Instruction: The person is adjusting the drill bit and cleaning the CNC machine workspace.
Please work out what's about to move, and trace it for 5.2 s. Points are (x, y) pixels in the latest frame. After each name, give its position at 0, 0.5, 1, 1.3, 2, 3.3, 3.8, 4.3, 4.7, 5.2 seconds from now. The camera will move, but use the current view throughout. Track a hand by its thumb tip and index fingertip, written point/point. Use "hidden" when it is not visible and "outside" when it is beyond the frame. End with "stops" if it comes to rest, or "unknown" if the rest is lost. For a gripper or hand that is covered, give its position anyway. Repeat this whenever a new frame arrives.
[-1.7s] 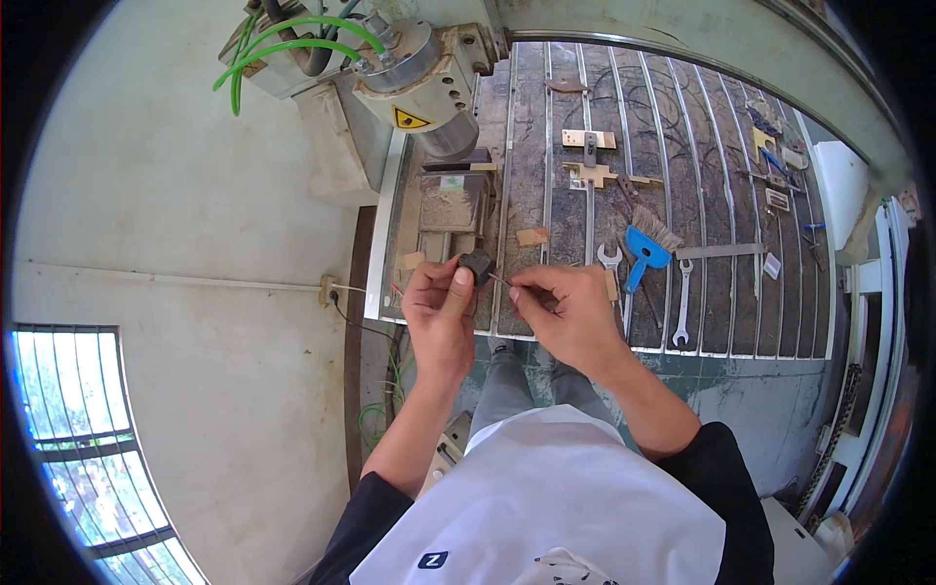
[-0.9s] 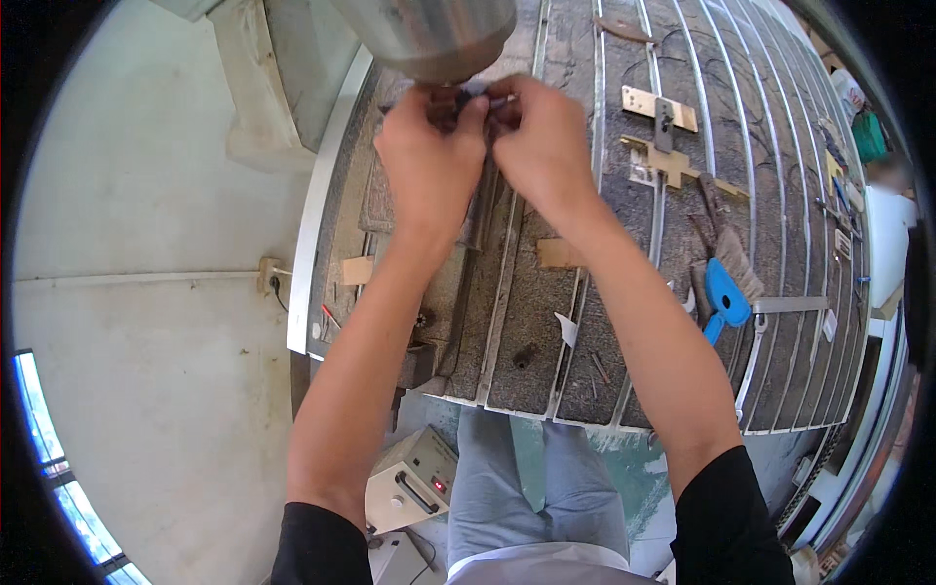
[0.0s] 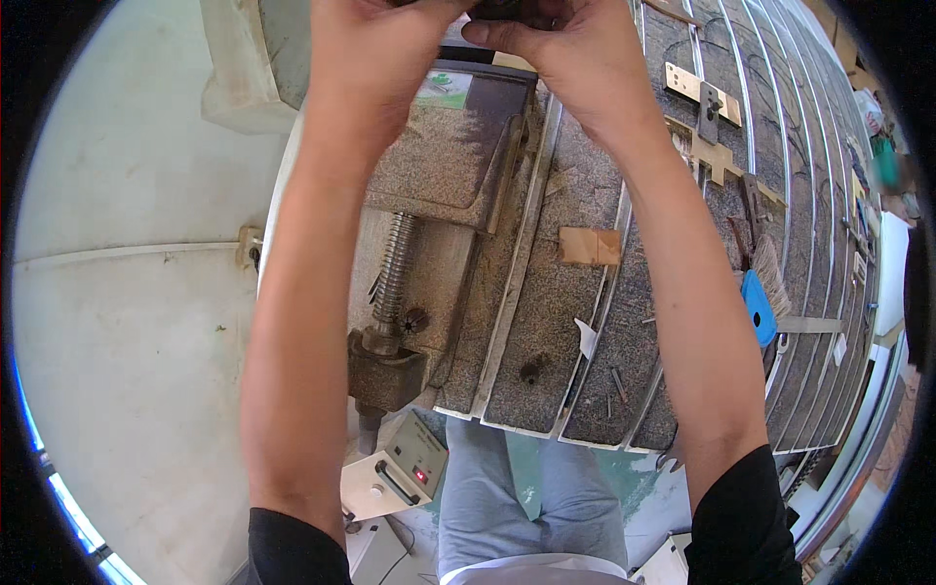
black collet nut: (494, 7) hidden hidden hidden hidden (523, 24) (505, 8) outside outside outside
left hand: outside outside outside outside outside (517, 1)/outside outside outside outside outside
right hand: (482, 22)/outside (491, 16)/outside (494, 19)/outside (491, 15)/outside (490, 25)/outside (473, 33)/(489, 10) (486, 39)/(486, 12) (502, 16)/outside (505, 16)/outside (474, 8)/outside

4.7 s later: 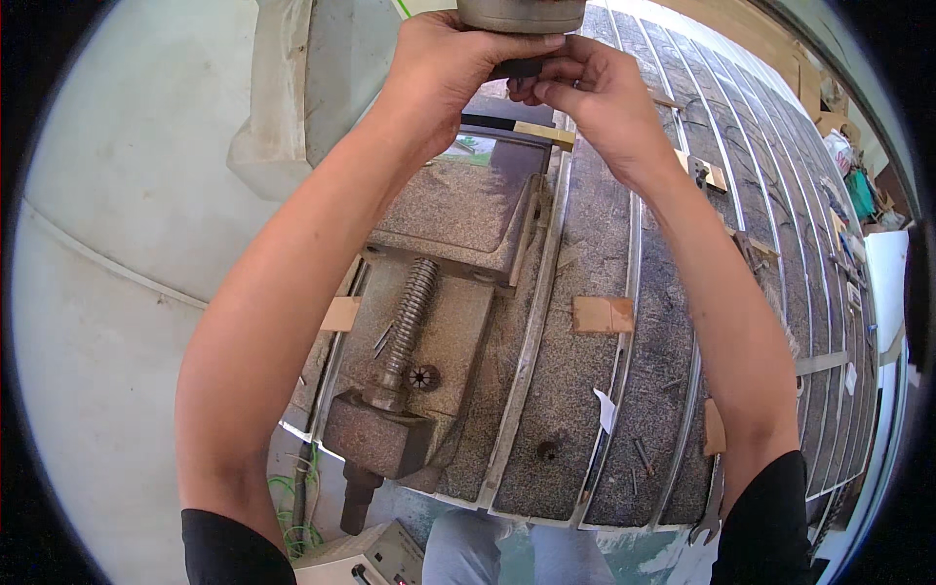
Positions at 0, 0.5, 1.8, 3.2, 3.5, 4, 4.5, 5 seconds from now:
black collet nut: (516, 67) (535, 67) (535, 71) (519, 63) (522, 61) (516, 71) hidden hidden
left hand: (553, 33)/(541, 27) (546, 49)/(536, 31) (541, 57)/(534, 39) (544, 28)/(536, 42) (538, 34)/(527, 50) (524, 54)/(505, 66) (485, 108)/(479, 89) (499, 122)/(478, 84)
right hand: (527, 86)/(526, 64) (504, 74)/(509, 66) (505, 89)/(515, 72) (533, 75)/(550, 41) (559, 85)/(563, 43) (697, 160)/(690, 112) (699, 491)/(721, 474) (706, 500)/(723, 485)

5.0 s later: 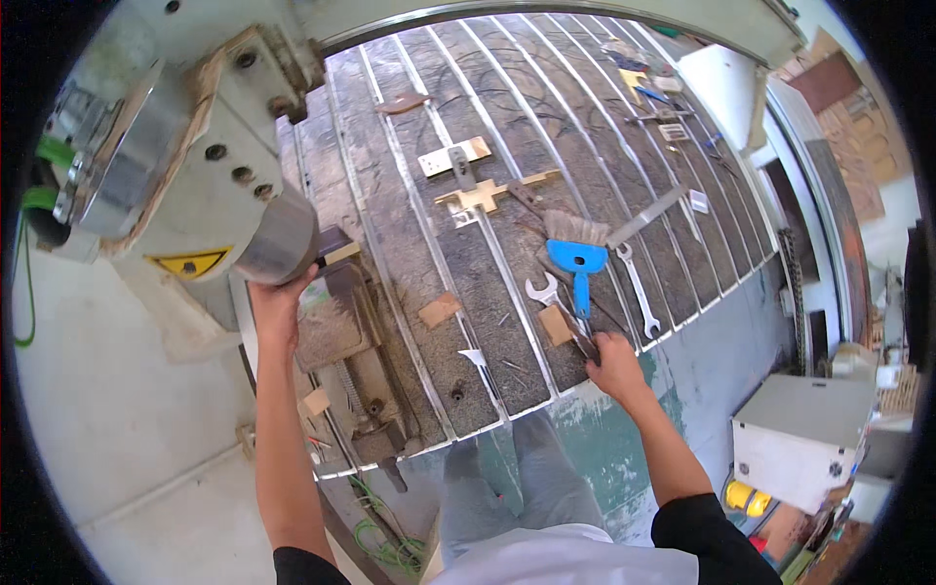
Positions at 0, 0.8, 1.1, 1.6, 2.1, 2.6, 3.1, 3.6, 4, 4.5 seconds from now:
silver open-end wrench: (638, 290) (493, 304) (363, 301) (361, 310) (495, 293) (483, 313) (362, 323) (329, 336) (301, 345) (282, 343)
left hand: (311, 267)/(283, 241) (325, 272)/(293, 244) (329, 266)/(301, 237) (331, 268)/(299, 237) (328, 265)/(301, 238) (330, 265)/(312, 244) (318, 267)/(302, 246) (292, 301)/(295, 276) (296, 289)/(291, 272) (297, 298)/(290, 280)
right hand: (595, 358)/(602, 343) (529, 342)/(525, 335) (394, 337)/(386, 342) (382, 342)/(375, 344) (523, 322)/(524, 311) (470, 292)/(465, 290) (327, 283)/(322, 288) (315, 274)/(319, 271) (305, 279)/(305, 277) (472, 316)/(474, 299)

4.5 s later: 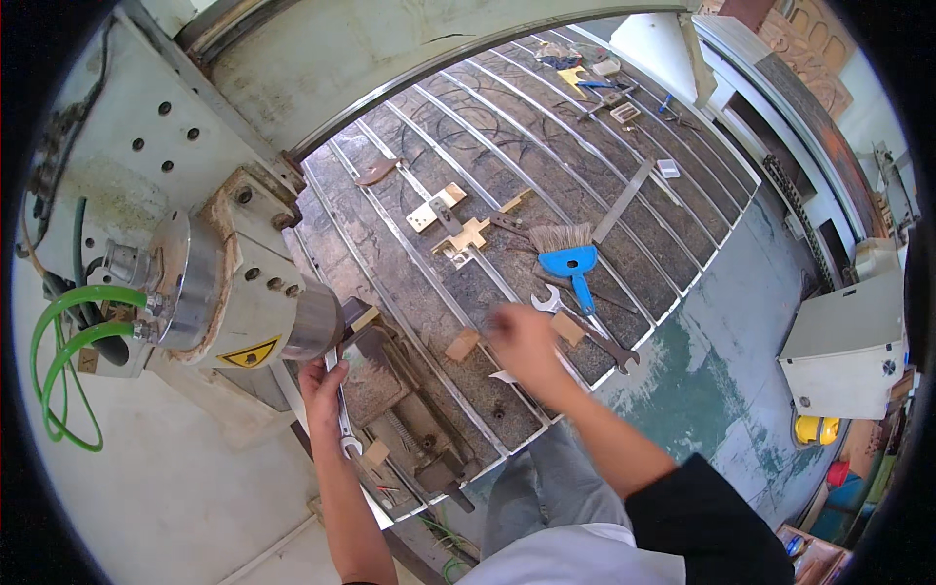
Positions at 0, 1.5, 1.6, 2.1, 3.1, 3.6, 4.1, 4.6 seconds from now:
silver open-end wrench: (341, 402) (360, 411) (363, 411) (316, 403) (353, 408) (315, 407) (337, 413) (367, 408)
large dark-handled wrench: (586, 329) (396, 388) (391, 392) (416, 291) (416, 349) (401, 269) (431, 285) (418, 370)
right hand: (499, 339)/(497, 324) (419, 417)/(422, 421) (407, 421)/(410, 427) (459, 286)/(451, 280) (444, 356)/(454, 355) (428, 253)/(416, 245) (479, 276)/(480, 271) (445, 388)/(451, 383)

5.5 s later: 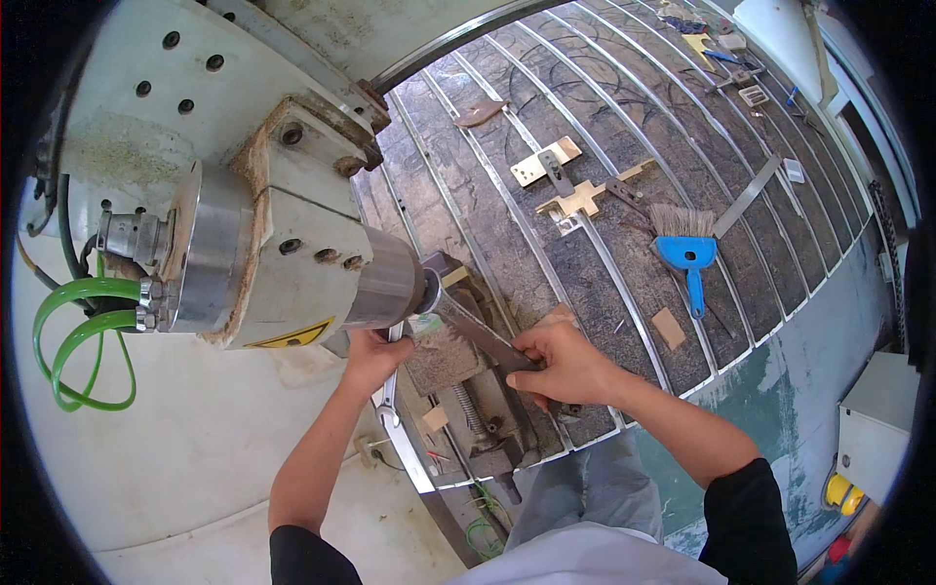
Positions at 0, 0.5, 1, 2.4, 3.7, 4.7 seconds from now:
silver open-end wrench: (390, 374) (378, 365) (439, 374) (411, 369) (418, 375) (411, 371)
large dark-handled wrench: (494, 345) (512, 314) (482, 366) (462, 380) (517, 273) (469, 290)
left hand: (409, 344)/(398, 298) (392, 328)/(384, 353) (435, 340)/(437, 348) (399, 356)/(410, 413) (408, 377)/(434, 405) (394, 349)/(420, 381)
right hand: (518, 380)/(519, 370) (541, 339)/(540, 336) (496, 407)/(497, 400) (473, 375)/(483, 422) (511, 303)/(492, 319) (479, 328)/(475, 344)

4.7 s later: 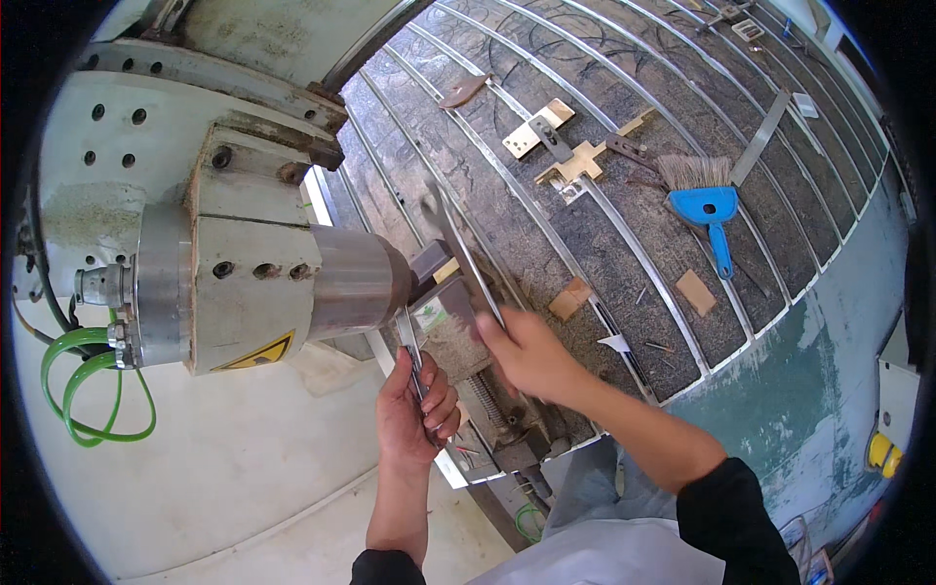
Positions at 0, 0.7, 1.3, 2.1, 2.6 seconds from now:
silver open-end wrench: (417, 369) (420, 356) (420, 358) (423, 374) (641, 361)
large dark-handled wrench: (471, 275) (460, 357) (470, 362) (479, 379) (763, 264)
left hand: (398, 348)/(427, 379) (398, 341)/(422, 367) (408, 351)/(420, 417) (414, 366)/(430, 431) (641, 400)/(630, 412)
right hand: (484, 315)/(485, 333) (471, 369)/(469, 404) (475, 372)/(466, 407) (497, 374)/(506, 428) (767, 304)/(776, 314)

